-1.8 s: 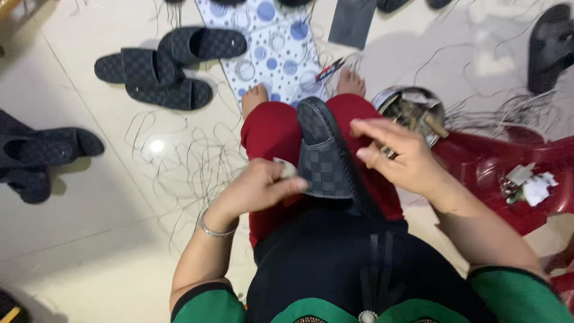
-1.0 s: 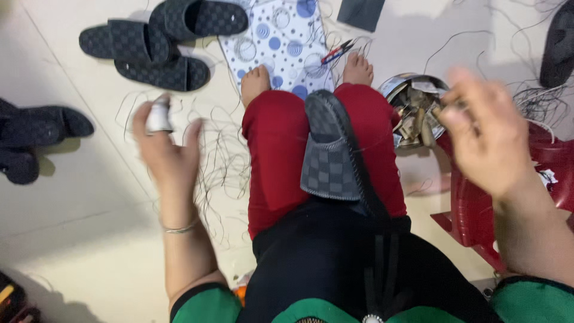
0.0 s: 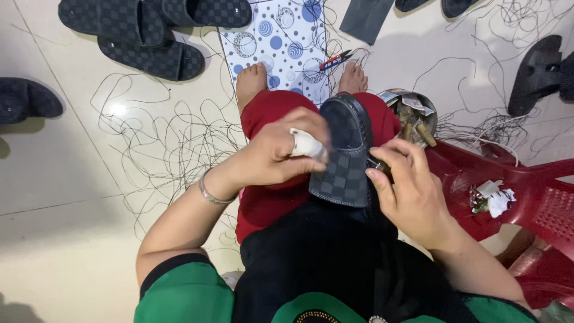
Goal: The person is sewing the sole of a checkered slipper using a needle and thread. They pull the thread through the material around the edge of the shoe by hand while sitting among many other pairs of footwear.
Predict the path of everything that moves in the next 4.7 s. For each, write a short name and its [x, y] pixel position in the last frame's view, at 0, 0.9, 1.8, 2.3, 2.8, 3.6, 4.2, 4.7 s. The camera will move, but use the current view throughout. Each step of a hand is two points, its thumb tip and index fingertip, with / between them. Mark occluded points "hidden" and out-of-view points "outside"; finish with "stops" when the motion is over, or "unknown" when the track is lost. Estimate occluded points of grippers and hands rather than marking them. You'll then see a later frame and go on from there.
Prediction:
wooden-handled sewing awl: [380, 165] [465, 186] [457, 168] [452, 159] outside outside [402, 184] [463, 132]
thin dark sewing thread: hidden hidden hidden [393, 151] [388, 143] [383, 135] [344, 138] [300, 142]
left hand: [329, 169]/[327, 162] [321, 124]/[328, 100] [217, 108]/[217, 87] [318, 149]/[319, 137] [315, 161]/[306, 156] [279, 165]/[259, 170] [269, 121]/[311, 120] [231, 101]/[243, 126]
right hand: [371, 171]/[374, 153] [441, 174]/[446, 186] [545, 99]/[552, 99] [423, 145]/[424, 137] outside outside [377, 182]/[369, 173] [427, 129]/[447, 126]

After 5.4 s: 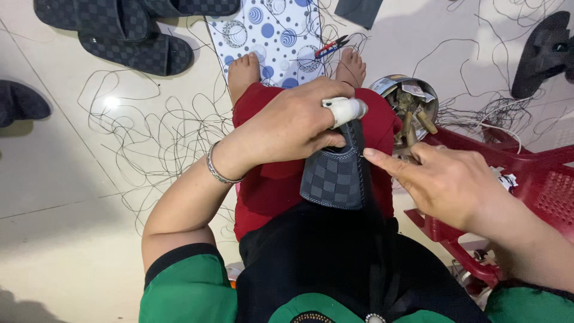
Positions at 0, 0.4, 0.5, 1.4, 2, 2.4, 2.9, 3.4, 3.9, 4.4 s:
wooden-handled sewing awl: [399, 157] [375, 156] [378, 157] [453, 169] [468, 176] [428, 182] [400, 166] [400, 167] [400, 168] hidden
thin dark sewing thread: hidden hidden hidden [383, 147] [383, 157] [305, 131] [349, 131] [383, 131] [366, 164] [285, 127]
left hand: [343, 146]/[356, 106] [340, 146]/[342, 109] [326, 140]/[322, 123] [309, 116]/[314, 108] [259, 105]/[263, 103] [258, 102]/[258, 91] [321, 147]/[325, 140] [297, 141]/[278, 148] [261, 121]/[304, 132] [180, 66]/[205, 84]
right hand: [401, 174]/[369, 156] [367, 164]/[374, 151] [368, 163]/[377, 152] [440, 183]/[425, 152] [434, 184]/[437, 161] [391, 186]/[394, 172] [379, 164]/[386, 152] [456, 104]/[452, 102] [379, 162]/[382, 140] [425, 115]/[415, 124]

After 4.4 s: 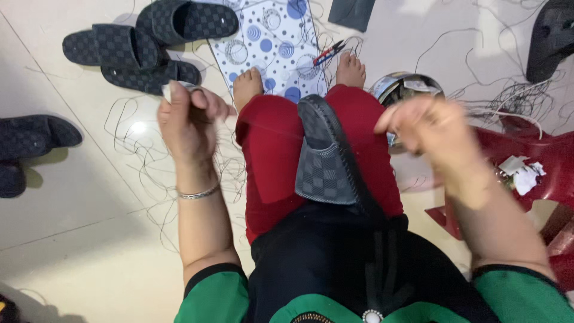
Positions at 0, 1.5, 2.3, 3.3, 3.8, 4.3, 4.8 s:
dark checkered slipper: [329, 160] [329, 160] [331, 159] [340, 160] [279, 169] [350, 160] [345, 168]
wooden-handled sewing awl: hidden [356, 161] [353, 152] [389, 151] [302, 161] [389, 165] [372, 166]
thin dark sewing thread: [274, 133] [325, 150] [289, 182] [282, 131] hidden hidden hidden
left hand: [178, 89]/[201, 101] [320, 155]/[319, 143] [264, 220]/[275, 214] [263, 126]/[258, 114] [329, 200]/[310, 184] [330, 172]/[338, 155] [342, 189]/[346, 177]
right hand: [405, 109]/[397, 119] [352, 166]/[354, 152] [349, 163]/[354, 147] [404, 160]/[391, 141] [320, 165]/[306, 155] [395, 180]/[389, 165] [375, 181]/[376, 170]

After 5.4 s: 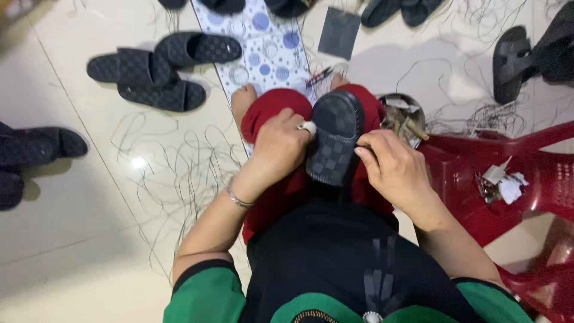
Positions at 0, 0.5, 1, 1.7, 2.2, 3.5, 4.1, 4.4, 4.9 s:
dark checkered slipper: [334, 142] [332, 143] [332, 143] [332, 143] [330, 143] [327, 150] [322, 138] [327, 128] [332, 134]
wooden-handled sewing awl: [361, 144] [358, 146] [407, 156] [393, 146] [421, 132] [368, 151] [351, 143] [353, 139] [364, 144]
thin dark sewing thread: hidden hidden [359, 146] [290, 126] hidden hidden hidden hidden [353, 143]
left hand: [312, 142]/[304, 145] [337, 149]/[333, 145] [293, 117]/[287, 102] [255, 113]/[253, 102] [315, 153]/[291, 160] [333, 139]/[341, 96] [335, 123]/[337, 92] [307, 141]/[306, 136] [336, 149]/[337, 132]
right hand: [356, 152]/[359, 145] [353, 151]/[356, 142] [384, 157]/[401, 158] [372, 137]/[372, 136] [427, 117]/[427, 100] [375, 160]/[354, 147] [347, 147]/[352, 137] [351, 145]/[360, 141] [373, 151]/[360, 130]

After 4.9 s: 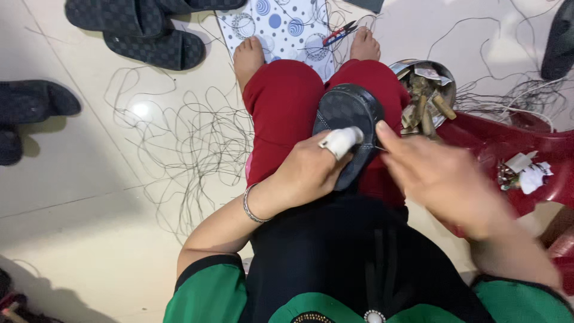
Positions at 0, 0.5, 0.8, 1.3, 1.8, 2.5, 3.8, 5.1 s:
dark checkered slipper: [350, 135] [334, 138] stops
wooden-handled sewing awl: [387, 151] [430, 155] [429, 148] hidden hidden [415, 134] [366, 144] hidden
thin dark sewing thread: [375, 148] [379, 133] [382, 139] hidden hidden [285, 100] hidden hidden
left hand: [353, 152]/[356, 132] [327, 134]/[323, 113] [295, 126]/[285, 106] [317, 151]/[319, 139] [307, 186]/[303, 188] [200, 20]/[220, 23] [207, 109]/[199, 97] [322, 142]/[316, 125]
right hand: [396, 159]/[386, 134] [432, 135]/[417, 148] [414, 133]/[403, 134] [393, 165]/[384, 160] [548, 77]/outside [396, 125]/[391, 145] [359, 148]/[365, 135] [432, 145]/[424, 125]

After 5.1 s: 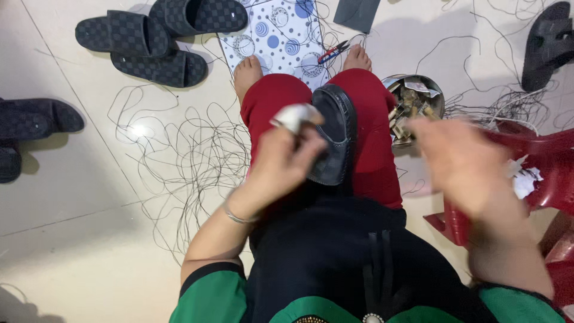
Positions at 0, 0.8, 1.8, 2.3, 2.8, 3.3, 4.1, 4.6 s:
wooden-handled sewing awl: hidden [362, 147] [386, 144] [360, 140] hidden hidden [396, 134] [391, 145]
left hand: [321, 139]/[315, 123] [299, 134]/[298, 123] [312, 141]/[306, 139] [312, 159]/[314, 152] [298, 121]/[292, 100] [279, 119]/[269, 103] [319, 141]/[302, 142] [319, 121]/[302, 109]
right hand: [423, 138]/[414, 120] [365, 156]/[366, 150] [381, 162]/[358, 135] [353, 142]/[355, 129] [410, 168]/[401, 161] [379, 138]/[371, 130] [379, 127]/[380, 101] [377, 133]/[362, 150]

